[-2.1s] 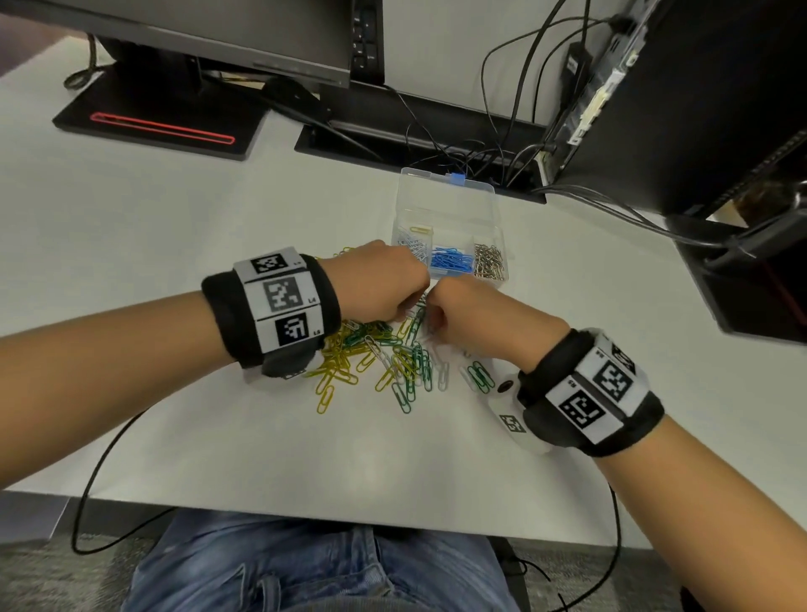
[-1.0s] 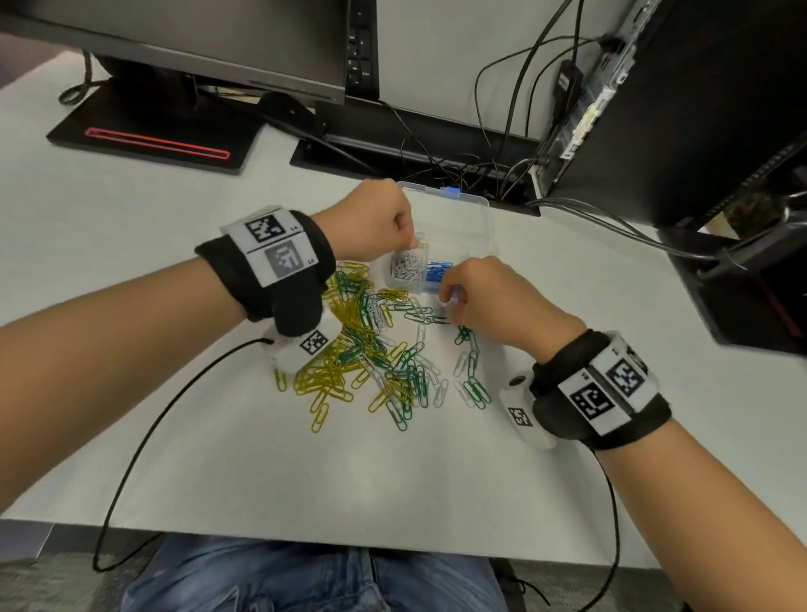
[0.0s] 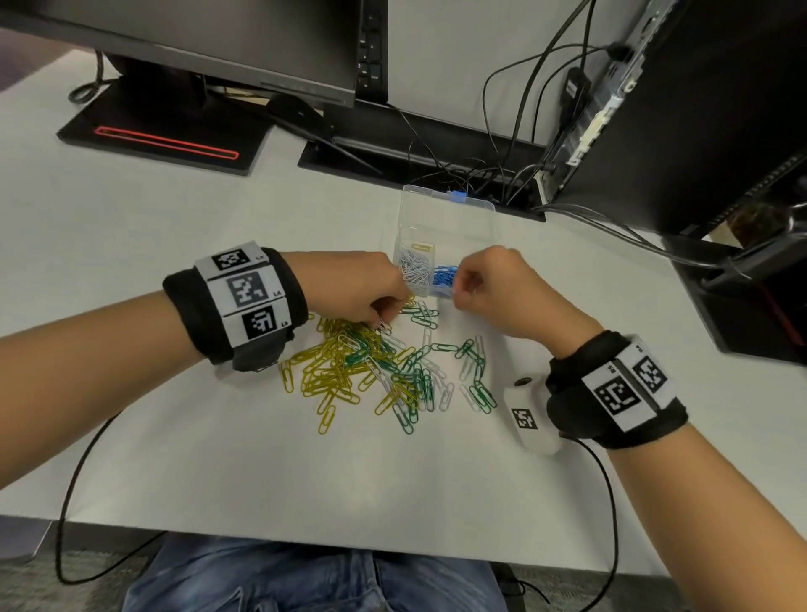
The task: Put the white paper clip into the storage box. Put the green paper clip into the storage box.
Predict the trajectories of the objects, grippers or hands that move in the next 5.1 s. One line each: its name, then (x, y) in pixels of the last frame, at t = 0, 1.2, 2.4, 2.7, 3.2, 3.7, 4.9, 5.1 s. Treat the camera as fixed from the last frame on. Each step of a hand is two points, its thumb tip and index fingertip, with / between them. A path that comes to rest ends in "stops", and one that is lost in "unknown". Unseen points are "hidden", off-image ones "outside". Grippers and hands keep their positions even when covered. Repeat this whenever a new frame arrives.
yellow paper clip: hidden (445, 289) (427, 218) (433, 246) stops
white paper clip: hidden hidden hidden hidden hidden hidden (395, 285) (398, 224)
left hand: (379, 323)/(384, 321) (448, 298)/(448, 285) (421, 210)/(423, 206) (403, 237)/(405, 226) (394, 239)/(411, 233) (402, 312)/(409, 298) (392, 294)/(393, 304) (409, 248)/(405, 237)
right hand: (456, 294)/(456, 298) (453, 291)/(453, 286) (451, 232)/(452, 227) (461, 257)/(455, 252) (440, 268)/(431, 260) (457, 344)/(450, 328) (427, 302)/(429, 299) (437, 304)/(435, 306)

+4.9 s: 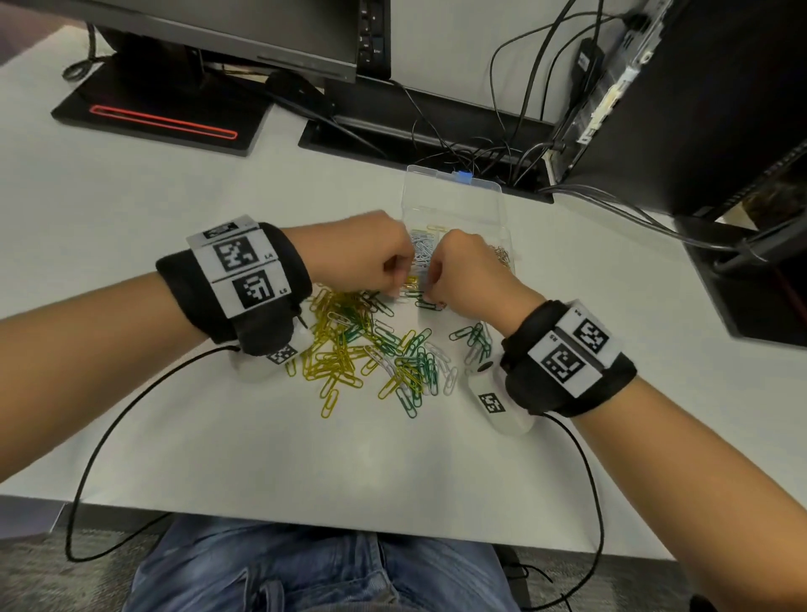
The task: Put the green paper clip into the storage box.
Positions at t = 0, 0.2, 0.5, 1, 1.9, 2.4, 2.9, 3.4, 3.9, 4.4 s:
white paper clip: (398, 268) (402, 204) hidden hidden hidden hidden hidden hidden hidden hidden
bunch of yellow paper clips: hidden hidden hidden hidden (362, 300) (426, 286) (500, 198) (459, 211) (449, 232) (449, 232)
left hand: (396, 277)/(396, 287) (412, 230)/(409, 218) (413, 233)/(404, 219) (311, 308)/(325, 256) (340, 329)/(350, 287) (387, 250)/(379, 233) (402, 219)/(391, 201) (407, 226)/(402, 209) stops
right hand: (431, 285)/(433, 283) (441, 288)/(440, 289) (440, 276)/(445, 279) (392, 227)/(393, 205) (376, 319)/(354, 293) (413, 282)/(412, 273) (494, 181)/(497, 179) (465, 206)/(464, 200) (500, 210)/(479, 218) (445, 293)/(432, 288)

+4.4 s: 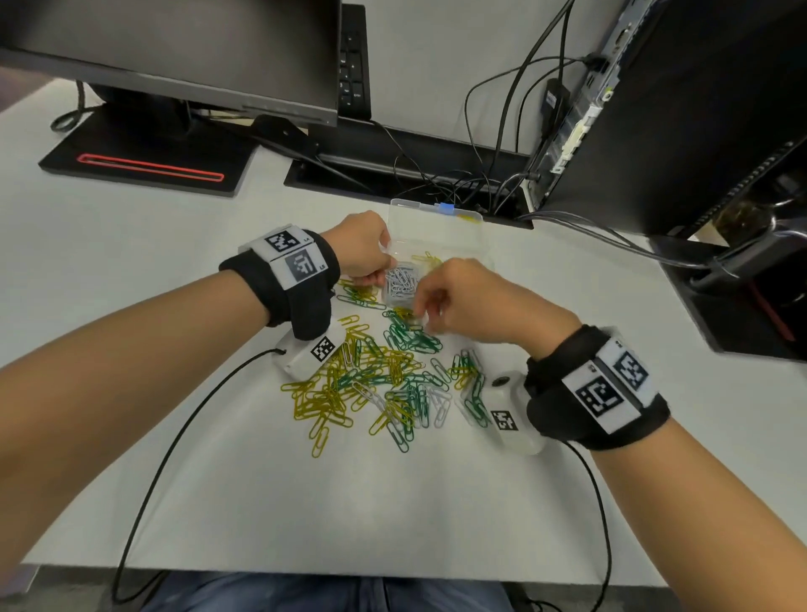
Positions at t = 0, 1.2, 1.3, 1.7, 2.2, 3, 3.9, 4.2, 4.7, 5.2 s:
white paper clip: hidden (451, 350) (462, 334) (412, 268) hidden hidden hidden hidden hidden hidden
left hand: (395, 259)/(387, 247) (374, 338)/(378, 336) (369, 332)/(371, 329) (388, 410)/(388, 379) (390, 378)/(385, 370) (406, 269)/(401, 250) (360, 341)/(363, 336) (345, 358)/(346, 349) (359, 378)/(371, 370) (361, 414)/(418, 395)
right hand: (431, 325)/(418, 321) (451, 356)/(441, 360) (442, 347)/(440, 345) (409, 270)/(412, 261) (464, 339)/(447, 335) (446, 373)/(444, 380) (385, 383)/(367, 374) (383, 383)/(378, 390) (406, 276)/(409, 277) (454, 326)/(455, 311)

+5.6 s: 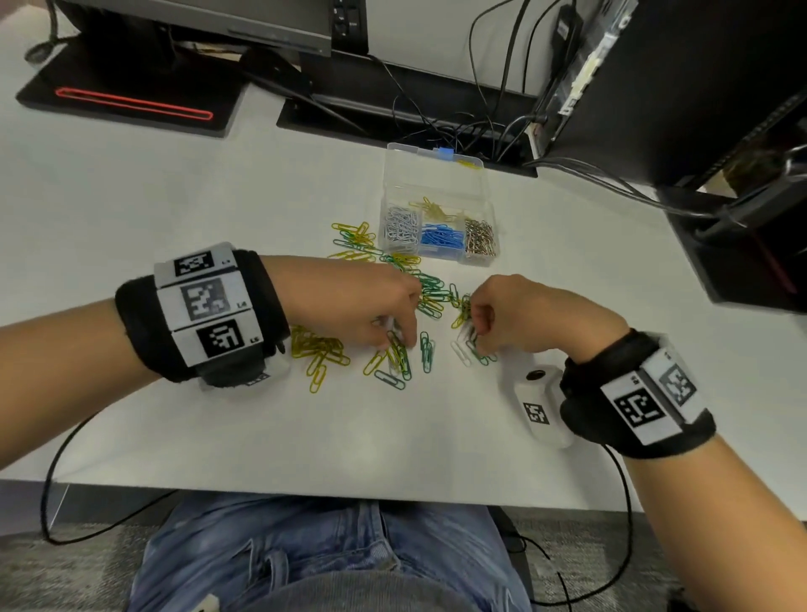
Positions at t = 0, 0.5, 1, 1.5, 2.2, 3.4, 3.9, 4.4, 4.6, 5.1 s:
green paper clip: hidden hidden hidden hidden hidden (400, 224) (399, 220) (405, 208) (407, 203) (413, 190)
left hand: (394, 343)/(421, 343) (445, 330)/(452, 329) (443, 346)/(443, 349) (405, 222)/(404, 225) (381, 201)/(369, 191) (397, 228)/(382, 227) (393, 225)/(379, 229) stops
right hand: (480, 350)/(485, 335) (469, 306)/(477, 296) (489, 323)/(474, 323) (476, 325)/(462, 330) (478, 313)/(468, 315) (407, 195)/(411, 191) (395, 226)/(397, 217) (389, 220)/(396, 215) (398, 215)/(403, 216) (425, 185)/(420, 194)

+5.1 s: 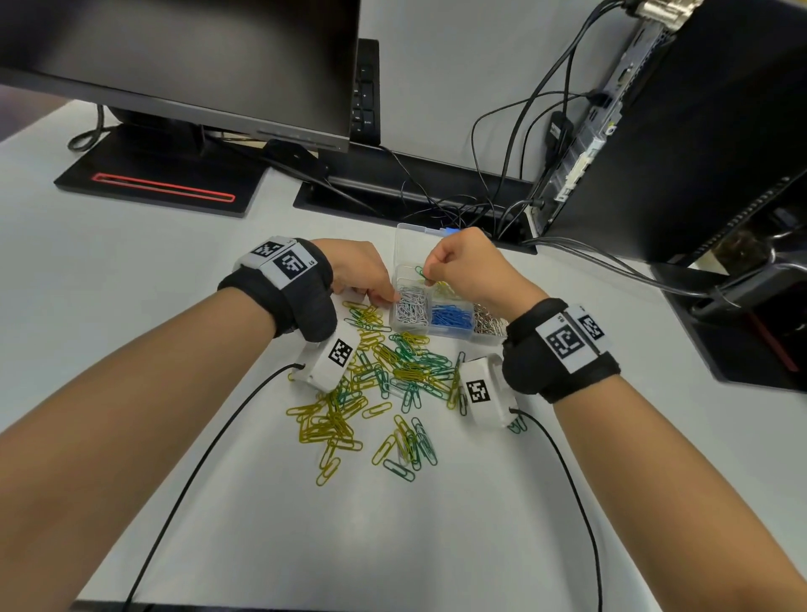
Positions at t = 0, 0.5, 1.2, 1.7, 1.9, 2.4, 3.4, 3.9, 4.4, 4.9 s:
green paper clip: (421, 271) (461, 361) hidden hidden hidden hidden hidden hidden hidden hidden
white paper clip: hidden (478, 383) (447, 310) hidden hidden hidden hidden hidden hidden hidden
left hand: (399, 301)/(386, 305) (396, 298)/(380, 306) (396, 298)/(381, 308) (394, 334)/(394, 324) (393, 378)/(393, 364) (386, 371)/(388, 380) (419, 339)/(419, 328) (428, 375)/(426, 378) (417, 295)/(416, 290) (389, 337)/(400, 329)
right hand: (434, 269)/(428, 277) (476, 356)/(460, 357) (454, 307)/(447, 314) (420, 379)/(399, 376) (426, 375)/(406, 368) (421, 385)/(421, 387) (451, 360)/(455, 361) (459, 367)/(449, 350) (447, 366)/(441, 350) (447, 390)/(419, 390)

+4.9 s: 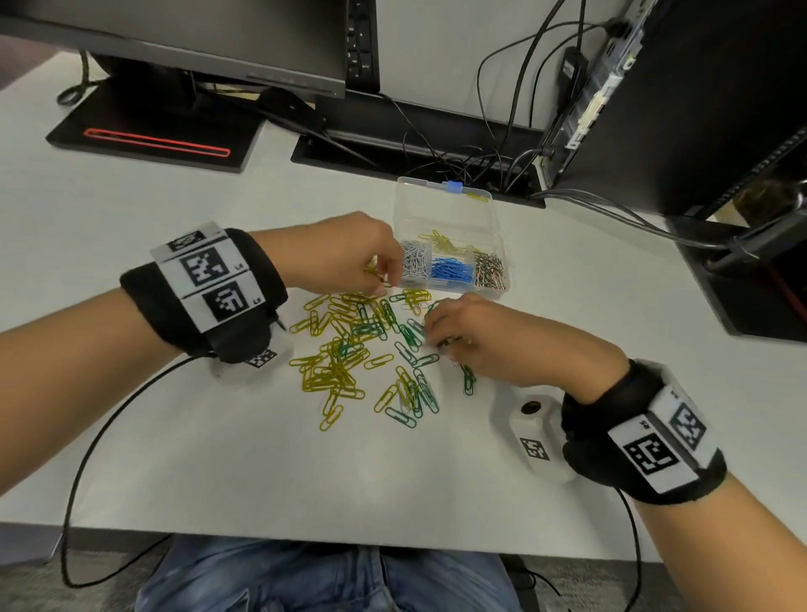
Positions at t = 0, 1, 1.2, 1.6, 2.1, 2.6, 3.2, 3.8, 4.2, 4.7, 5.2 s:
silver paper clip: hidden hidden hidden hidden hidden (442, 304) (442, 308) (441, 310) (493, 262) hidden hidden
left hand: (389, 289)/(400, 281) (388, 310)/(385, 309) (405, 299)/(403, 291) (419, 293)/(423, 301) (406, 275)/(396, 284) (410, 234)/(402, 235) (358, 287)/(361, 257) (397, 331)/(406, 324) (425, 332)/(431, 326) (388, 301)/(379, 302) (392, 389)/(404, 382)
right hand: (448, 341)/(420, 342) (472, 330)/(465, 331) (437, 336)/(434, 325) (455, 328)/(450, 323) (454, 329)/(450, 341) (421, 244)/(425, 234) (446, 312)/(427, 301) (454, 304)/(456, 314) (488, 261)/(494, 260) (424, 340)/(429, 326) (441, 306)/(443, 316)

